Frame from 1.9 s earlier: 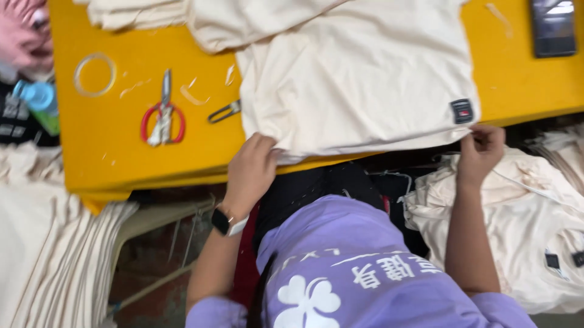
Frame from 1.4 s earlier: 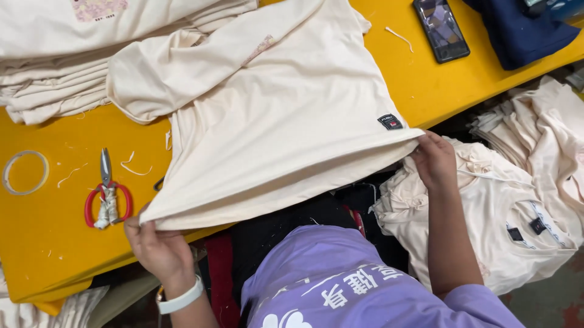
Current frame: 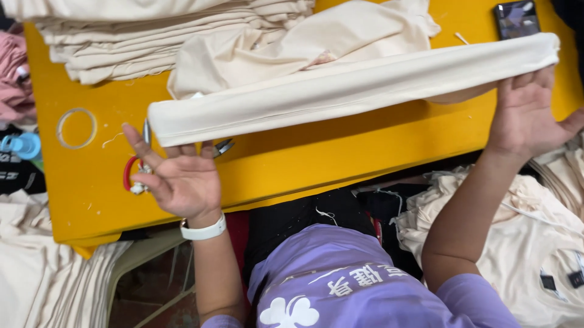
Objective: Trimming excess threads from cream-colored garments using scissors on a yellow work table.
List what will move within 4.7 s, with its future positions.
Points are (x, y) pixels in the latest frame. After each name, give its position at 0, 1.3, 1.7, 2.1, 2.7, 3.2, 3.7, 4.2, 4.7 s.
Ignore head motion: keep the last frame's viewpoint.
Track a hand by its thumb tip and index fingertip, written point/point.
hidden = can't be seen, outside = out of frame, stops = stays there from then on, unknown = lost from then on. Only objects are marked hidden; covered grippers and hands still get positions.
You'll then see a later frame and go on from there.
cream long-sleeved shirt: (328, 68) (319, 93) (318, 98) (314, 98) (335, 59) (310, 66) stops
red-handled scissors: (142, 164) (142, 164) (142, 164) (142, 164) (142, 164) (126, 168) (276, 153) (299, 148) (269, 138)
left hand: (137, 177)/(127, 131) (207, 162)/(174, 142) (160, 153)/(136, 137) (145, 155)/(129, 132) (128, 110)/(113, 127) (133, 181)/(122, 174) (315, 158)/(289, 145) (306, 157)/(297, 146) (303, 149)/(288, 134)
right hand: outside/(555, 51) (547, 102)/(542, 101) (555, 123)/(523, 145) (533, 125)/(502, 146) (459, 145)/(463, 92) (329, 145)/(348, 103) (321, 150)/(341, 105) (325, 157)/(331, 114) (326, 156)/(330, 113)

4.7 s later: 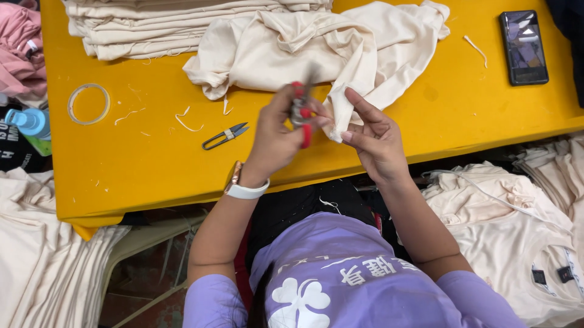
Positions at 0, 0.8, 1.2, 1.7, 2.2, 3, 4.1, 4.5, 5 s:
red-handled scissors: (303, 105) (292, 132) (327, 120) (326, 116) (299, 110) (324, 115) (307, 110) (319, 105) (303, 96)
left hand: (329, 123)/(317, 106) (268, 144)/(282, 125) (328, 138)/(321, 125) (331, 136)/(332, 123) (327, 134)/(317, 120) (325, 134)/(319, 121) (318, 131)/(313, 117) (323, 131)/(317, 109) (315, 124)/(312, 105)
right hand: (343, 137)/(349, 96) (340, 139)/(346, 96) (340, 137)/(345, 98) (343, 139)/(346, 102) (342, 136)/(345, 97) (337, 141)/(345, 112) (334, 144)/(338, 111) stops

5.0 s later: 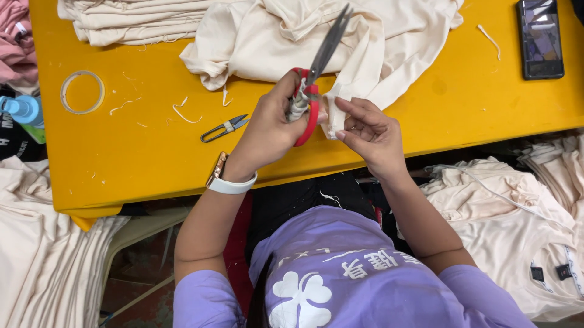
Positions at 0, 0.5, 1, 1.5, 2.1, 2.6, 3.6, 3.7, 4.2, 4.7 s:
red-handled scissors: (310, 87) (316, 97) (330, 112) (287, 94) (286, 110) (288, 139) (310, 106) (320, 107) (306, 100) (301, 111)
left hand: (322, 117)/(319, 97) (327, 127)/(324, 104) (330, 132)/(325, 113) (318, 124)/(301, 115) (293, 133)/(284, 116) (264, 154)/(276, 132) (316, 128)/(315, 113) (325, 129)/(317, 112) (315, 122)/(306, 109) (326, 126)/(309, 110)

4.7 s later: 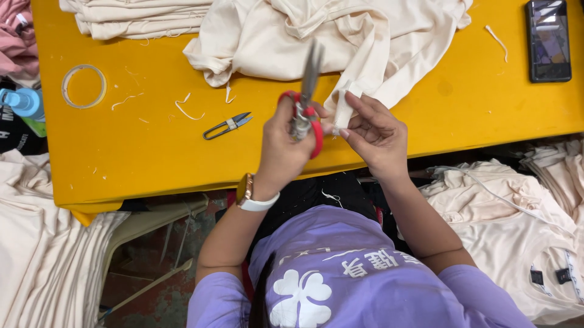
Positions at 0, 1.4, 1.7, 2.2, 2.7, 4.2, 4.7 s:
red-handled scissors: (305, 109) (308, 147) (316, 150) (292, 118) (298, 111) (325, 145) (328, 147)
left hand: (330, 126)/(313, 109) (304, 171)/(298, 156) (311, 172)/(305, 160) (326, 134)/(310, 120) (322, 129)/(312, 115) (318, 170)/(315, 148) (319, 172)/(321, 152)
right hand: (342, 132)/(354, 97) (347, 128)/(363, 95) (347, 130)/(362, 96) (341, 133)/(357, 99) (340, 134)/(356, 99) (359, 122)/(382, 77) (355, 123)/(383, 80)

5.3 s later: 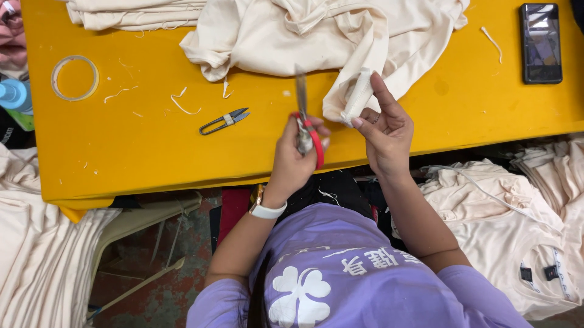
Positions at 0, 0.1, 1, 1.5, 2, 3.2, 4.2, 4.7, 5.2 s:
red-handled scissors: (305, 123) (306, 108) (312, 113) (320, 111) (330, 111) (324, 111) (308, 106) (312, 116) (302, 114)
left hand: (328, 142)/(321, 122) (340, 127)/(325, 107) (333, 126)/(323, 117) (332, 126)/(324, 116) (337, 126)/(326, 119) (327, 128)/(318, 115) (329, 125)/(320, 117) (339, 137)/(323, 126) (329, 123)/(316, 117)
right hand: (351, 122)/(376, 78) (348, 123)/(375, 80) (347, 127)/(368, 89) (345, 128)/(363, 89) (342, 131)/(357, 93) (333, 135)/(343, 96) (336, 132)/(346, 91) (339, 127)/(344, 101) (335, 130)/(344, 99)

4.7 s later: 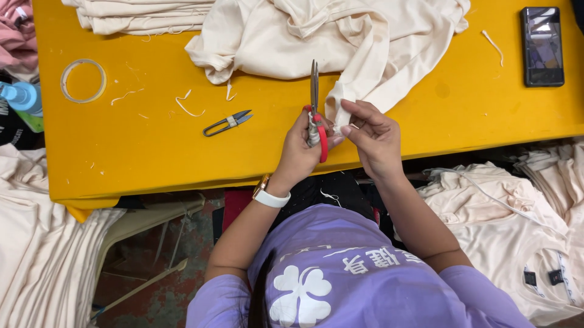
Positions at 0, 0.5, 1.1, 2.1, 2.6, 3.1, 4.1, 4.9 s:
red-handled scissors: (315, 118) (304, 116) (302, 144) (310, 101) (313, 101) (328, 115) (297, 143) (316, 112)
left hand: (341, 139)/(325, 129) (332, 125)/(319, 119) (287, 166)/(292, 140) (329, 120)/(320, 109) (331, 122)/(323, 107) (328, 127)/(320, 121) (280, 163)/(288, 140) (328, 129)/(320, 120)

